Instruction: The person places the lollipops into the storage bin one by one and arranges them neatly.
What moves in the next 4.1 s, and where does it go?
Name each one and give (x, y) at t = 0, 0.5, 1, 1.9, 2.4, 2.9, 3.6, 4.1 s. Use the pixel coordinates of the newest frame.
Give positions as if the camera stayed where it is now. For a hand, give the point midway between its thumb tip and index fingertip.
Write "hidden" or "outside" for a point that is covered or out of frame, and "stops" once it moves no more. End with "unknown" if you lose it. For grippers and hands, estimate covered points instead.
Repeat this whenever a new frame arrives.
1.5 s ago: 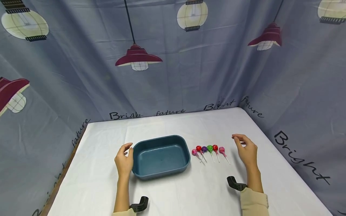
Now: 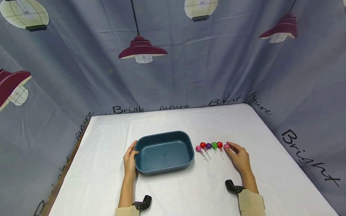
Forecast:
pink lollipop: (227, 148) (227, 148) (227, 148) (228, 150) (228, 152) (227, 152) (218, 148) (205, 143)
right hand: (231, 146) (231, 146) (231, 146) (232, 146) (232, 148) (231, 148) (221, 145) (210, 140)

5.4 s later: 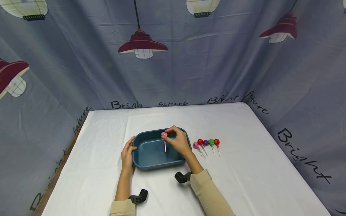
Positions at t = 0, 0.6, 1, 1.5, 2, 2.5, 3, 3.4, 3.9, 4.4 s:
pink lollipop: (164, 137) (150, 140) (144, 141) (144, 145) (144, 149) stops
right hand: (168, 135) (154, 137) (148, 138) (148, 142) (148, 146) (148, 147) (148, 147) (148, 146) (149, 143) (156, 135)

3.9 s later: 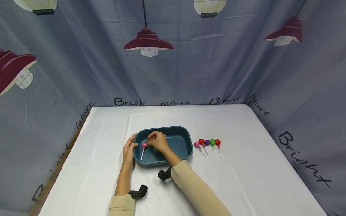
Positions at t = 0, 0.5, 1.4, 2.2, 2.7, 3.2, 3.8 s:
right hand: (151, 141) (159, 133) (220, 126) (222, 136) (221, 140) (221, 141) (223, 144)

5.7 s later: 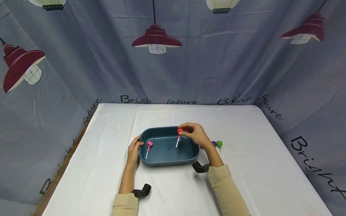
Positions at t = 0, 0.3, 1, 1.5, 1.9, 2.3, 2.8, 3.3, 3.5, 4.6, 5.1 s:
red lollipop: (180, 133) (170, 136) (158, 141) (156, 144) stops
right hand: (183, 131) (174, 133) (160, 138) (159, 142) (159, 143) (159, 143) (159, 142) (159, 143) (159, 143) (186, 129) (225, 131)

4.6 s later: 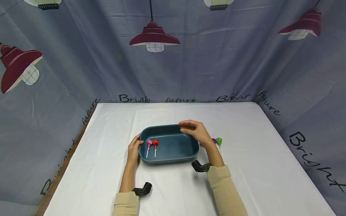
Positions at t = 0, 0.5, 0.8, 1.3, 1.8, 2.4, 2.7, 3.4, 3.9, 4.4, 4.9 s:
green lollipop: (220, 142) (220, 142) (220, 142) (220, 142) (219, 142) (220, 143) (221, 142) (211, 136) (198, 132) (182, 132) (169, 136)
right hand: (185, 127) (223, 129) (229, 136) (224, 138) (223, 140) (224, 141) (225, 141) (217, 135) (203, 130) (187, 130) (173, 134)

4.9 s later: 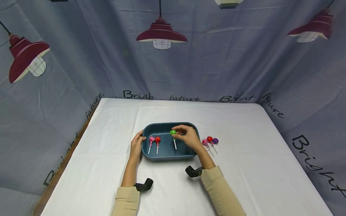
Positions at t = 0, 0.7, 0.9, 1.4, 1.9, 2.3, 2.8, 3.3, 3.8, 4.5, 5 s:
green lollipop: (173, 134) (165, 138) stops
right hand: (177, 133) (168, 137) (167, 138) (167, 139) (168, 139) (168, 139) (170, 137) (187, 129) (208, 129) (216, 135) (219, 135)

